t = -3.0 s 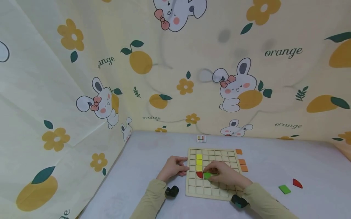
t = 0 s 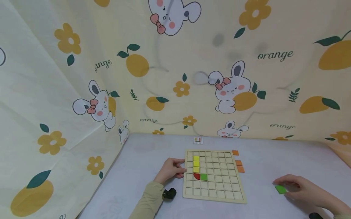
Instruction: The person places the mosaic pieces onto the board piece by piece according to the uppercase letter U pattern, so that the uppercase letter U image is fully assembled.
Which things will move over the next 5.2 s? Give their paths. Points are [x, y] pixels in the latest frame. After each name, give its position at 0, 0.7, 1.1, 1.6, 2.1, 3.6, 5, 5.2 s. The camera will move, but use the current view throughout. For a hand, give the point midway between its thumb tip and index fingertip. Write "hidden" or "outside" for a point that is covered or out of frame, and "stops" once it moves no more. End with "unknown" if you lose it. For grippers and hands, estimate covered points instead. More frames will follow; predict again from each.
green square tile: [281, 189] [280, 189] [276, 187] [258, 177] [235, 176] [211, 177] stops
right hand: [281, 188] [282, 189] [278, 186] [258, 177] [237, 176] [212, 177] [256, 171] [269, 172]

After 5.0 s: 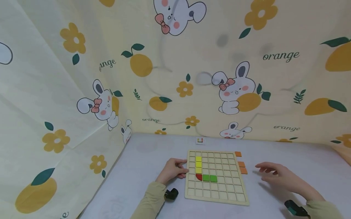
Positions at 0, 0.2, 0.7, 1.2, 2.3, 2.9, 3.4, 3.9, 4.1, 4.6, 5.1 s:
red quarter-circle tile: [303, 187] [303, 187] [303, 187] [303, 186] [305, 187] [287, 184] [262, 178] [238, 175] [230, 175] [222, 178] [221, 179]
right hand: [259, 172] [273, 174] [300, 180] [301, 185] [302, 188] [288, 182] [265, 175] [241, 172] [233, 172] [225, 174] [225, 176]

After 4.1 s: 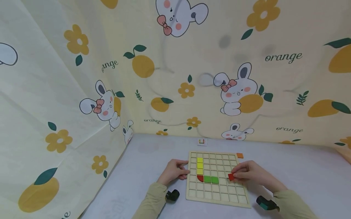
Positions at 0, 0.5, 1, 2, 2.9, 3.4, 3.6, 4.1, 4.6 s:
red quarter-circle tile: [231, 177] [223, 179] stops
right hand: [235, 174] [227, 176] [227, 178] [225, 179] [236, 167] [246, 165] [248, 168] [248, 173] [249, 173]

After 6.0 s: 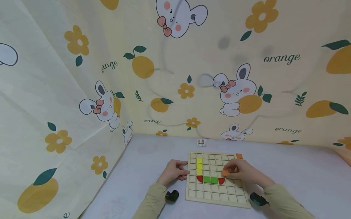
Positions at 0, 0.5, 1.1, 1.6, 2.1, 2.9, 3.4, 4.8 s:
orange square tile: [242, 166] [242, 166] [242, 166] [242, 166] [242, 166] [242, 166] [243, 165] [221, 168]
right hand: [228, 172] [224, 172] [224, 172] [231, 167] [245, 166] [247, 166] [248, 165] [225, 167]

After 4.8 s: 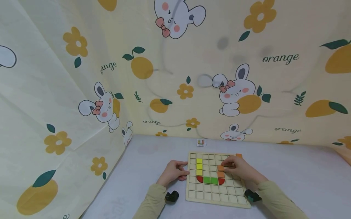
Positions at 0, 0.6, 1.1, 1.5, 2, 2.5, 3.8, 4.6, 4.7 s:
orange square tile: [239, 156] [239, 156] [239, 156] [239, 156] [239, 156] [239, 156] [240, 157] [230, 156] [226, 158]
right hand: [225, 167] [224, 167] [224, 167] [224, 167] [231, 158] [238, 154] [243, 157] [232, 156] [229, 157]

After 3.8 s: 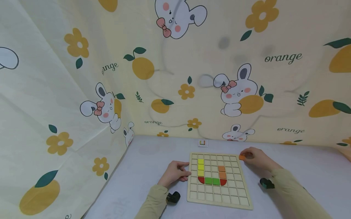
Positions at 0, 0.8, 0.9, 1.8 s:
orange square tile: [242, 158] [231, 156] [228, 158] [221, 162]
right hand: [245, 158] [234, 156] [230, 157] [224, 161]

